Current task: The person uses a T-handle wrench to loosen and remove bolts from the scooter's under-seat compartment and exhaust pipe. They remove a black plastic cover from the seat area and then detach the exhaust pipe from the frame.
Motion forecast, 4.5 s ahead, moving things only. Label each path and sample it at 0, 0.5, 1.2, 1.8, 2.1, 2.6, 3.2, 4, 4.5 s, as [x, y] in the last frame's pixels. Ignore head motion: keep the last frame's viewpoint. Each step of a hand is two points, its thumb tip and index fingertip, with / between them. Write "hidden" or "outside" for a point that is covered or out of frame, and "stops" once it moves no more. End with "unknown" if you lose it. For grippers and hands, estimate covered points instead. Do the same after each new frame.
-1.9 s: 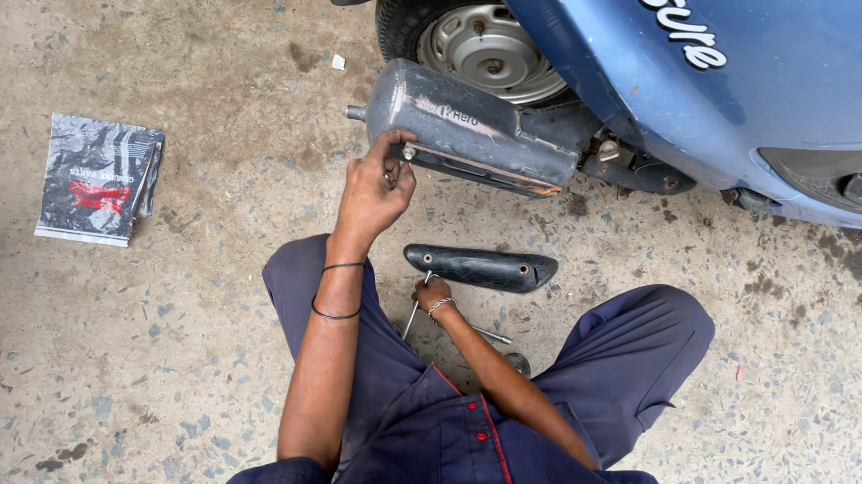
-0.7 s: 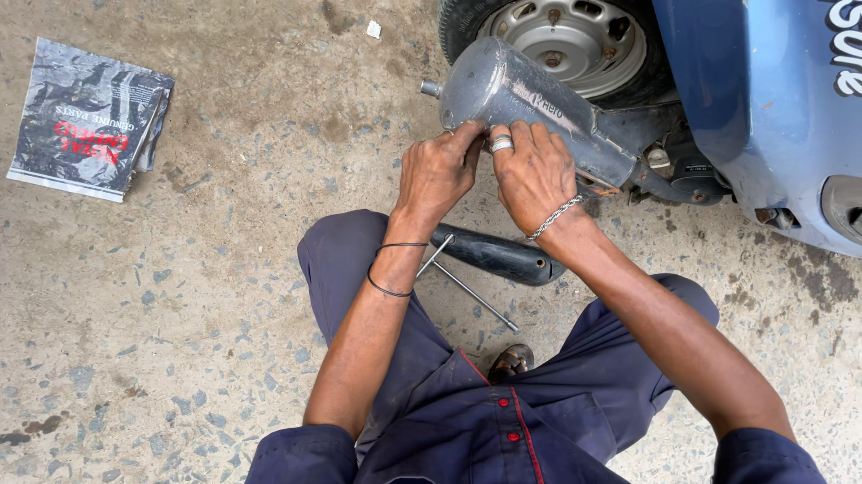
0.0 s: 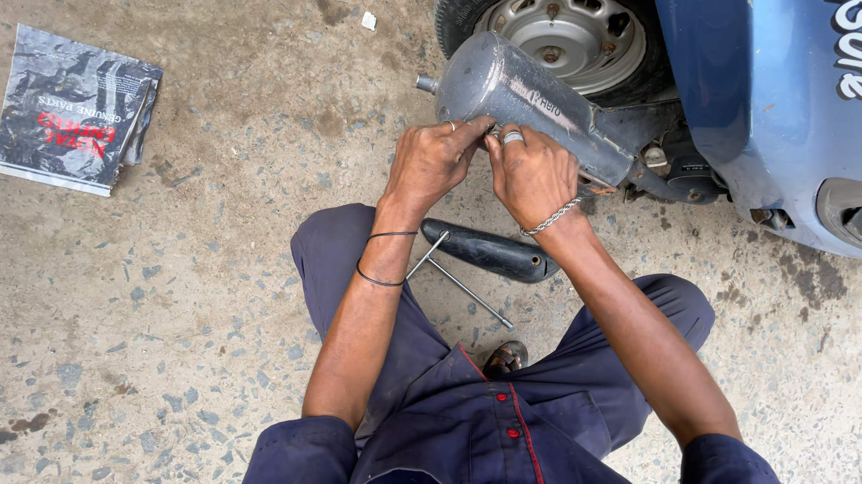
left hand: [479, 142]/[489, 119] [480, 136]/[490, 118] [462, 134]/[475, 116] [466, 133]/[478, 116] [476, 130]/[483, 114] [473, 129]/[479, 114] [477, 130]/[485, 112] [467, 130]/[477, 112] [469, 134]/[477, 111]
right hand: [487, 142]/[507, 145] [491, 141]/[516, 165] [477, 153]/[483, 147] [467, 143]/[490, 143] [481, 146]/[497, 135] [494, 149]/[489, 138] [480, 134]/[496, 130] [472, 138]/[491, 138] [496, 144]/[501, 138]

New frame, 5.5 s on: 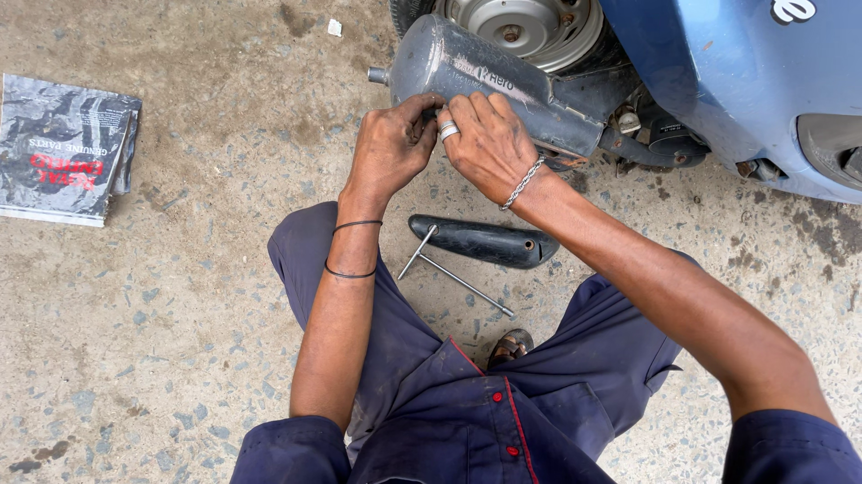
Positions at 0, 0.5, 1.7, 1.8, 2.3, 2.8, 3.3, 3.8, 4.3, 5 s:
silver bolt with washer: hidden [438, 114] [443, 117] [442, 117] [445, 114] [449, 124] [448, 125] [450, 127] [496, 155] [448, 270]
right hand: [454, 131]/[452, 115] [442, 131]/[458, 115] [443, 132]/[458, 121] [446, 133]/[458, 120] [440, 124]/[461, 130] [434, 143]/[462, 135] [442, 136]/[458, 136] [444, 140]/[456, 140] [502, 163]/[493, 153] [438, 262]/[432, 258]

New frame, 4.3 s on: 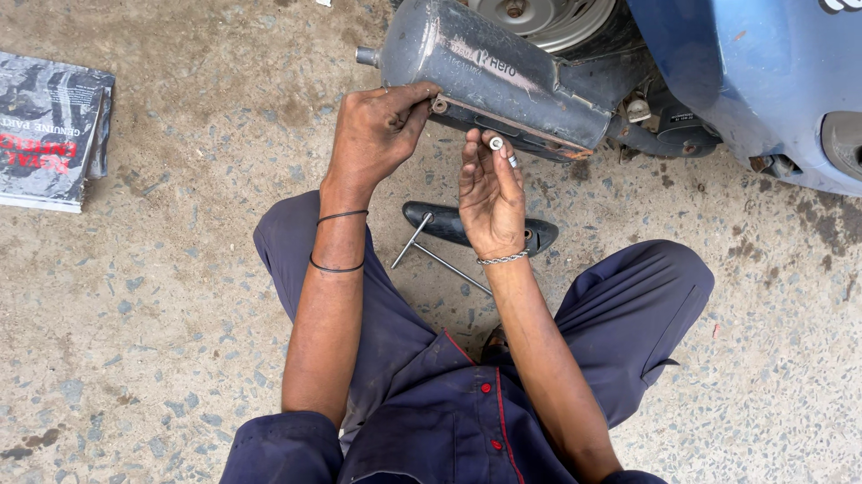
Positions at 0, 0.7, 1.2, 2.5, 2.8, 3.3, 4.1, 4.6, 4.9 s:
black exhaust heat shield cover: [462, 227] [462, 227] [488, 225] [497, 316] [424, 382] [429, 382] [439, 382] [557, 189] [545, 165]
silver bolt with washer: [496, 142] [444, 257] hidden hidden hidden [379, 378] [353, 381] [388, 279] [409, 218]
right hand: [502, 151]/[493, 140] [433, 249]/[428, 245] [468, 238]/[458, 233] [588, 368]/[581, 353] [456, 341]/[464, 328] [386, 385]/[369, 370] [359, 384]/[361, 347] [448, 210]/[454, 169] [441, 172]/[452, 131]

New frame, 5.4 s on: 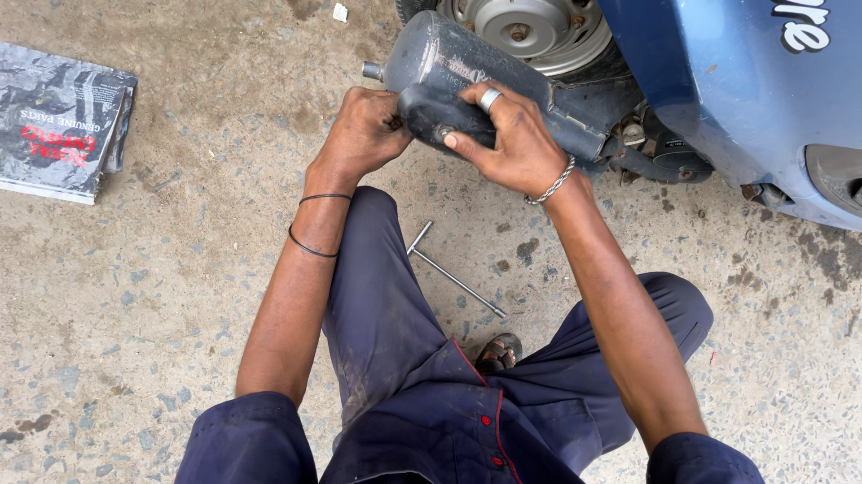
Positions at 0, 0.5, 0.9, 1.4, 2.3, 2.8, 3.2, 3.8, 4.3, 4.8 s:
black exhaust heat shield cover: [488, 138] [491, 132] [485, 152] [574, 251] [501, 236] [485, 237] [456, 220] [438, 286] [411, 236] [410, 204]
silver bolt with washer: [444, 134] [444, 130] [443, 140] hidden hidden hidden hidden hidden [379, 193] [387, 190]
left hand: [418, 122]/[419, 120] [417, 119]/[415, 116] [416, 118]/[407, 125] [424, 120]/[434, 108] [307, 166]/[297, 177] [335, 136]/[346, 151] [363, 135]/[361, 149] [397, 186]/[404, 173] [356, 147]/[367, 162] [338, 144]/[349, 162]
right hand: [445, 140]/[457, 102] [446, 138]/[456, 102] [446, 141]/[460, 124] [471, 270]/[472, 247] [434, 243]/[436, 227] [425, 224]/[432, 204] [400, 196]/[424, 178] [411, 235]/[433, 223] [378, 200]/[398, 177] [386, 199]/[407, 188]

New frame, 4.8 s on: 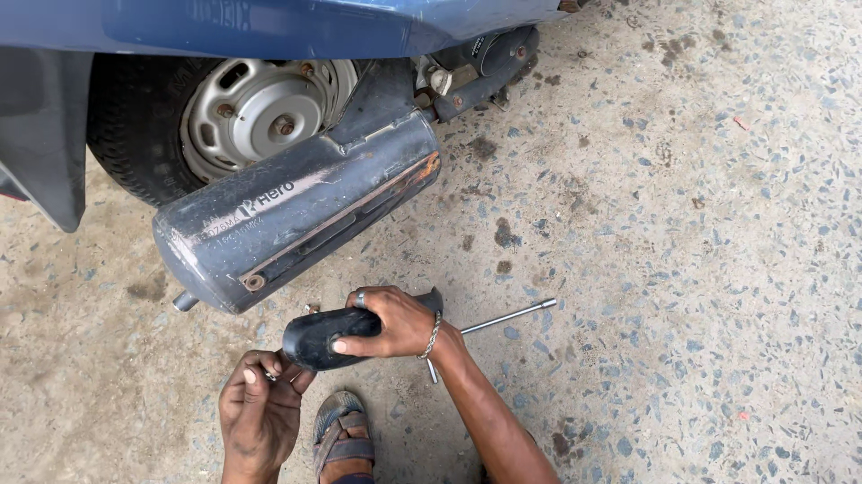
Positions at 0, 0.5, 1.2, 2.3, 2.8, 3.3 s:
black exhaust heat shield cover: [364, 332] [424, 294] [416, 295] [424, 303] [404, 275] [405, 233]
silver bolt with washer: [335, 346] [400, 344] hidden [397, 354] [358, 345] [359, 328]
small metal nut: [271, 375] hidden hidden hidden [264, 279] hidden
left hand: [251, 367]/[278, 367] [258, 296]/[242, 287] [274, 298]/[258, 277] [242, 266]/[237, 255] [263, 296]/[248, 274] [271, 300]/[274, 256]
right hand: [339, 355]/[352, 320] [400, 343]/[410, 296] [389, 347]/[404, 289] [396, 351]/[419, 296] [369, 357]/[386, 294] [374, 341]/[382, 271]

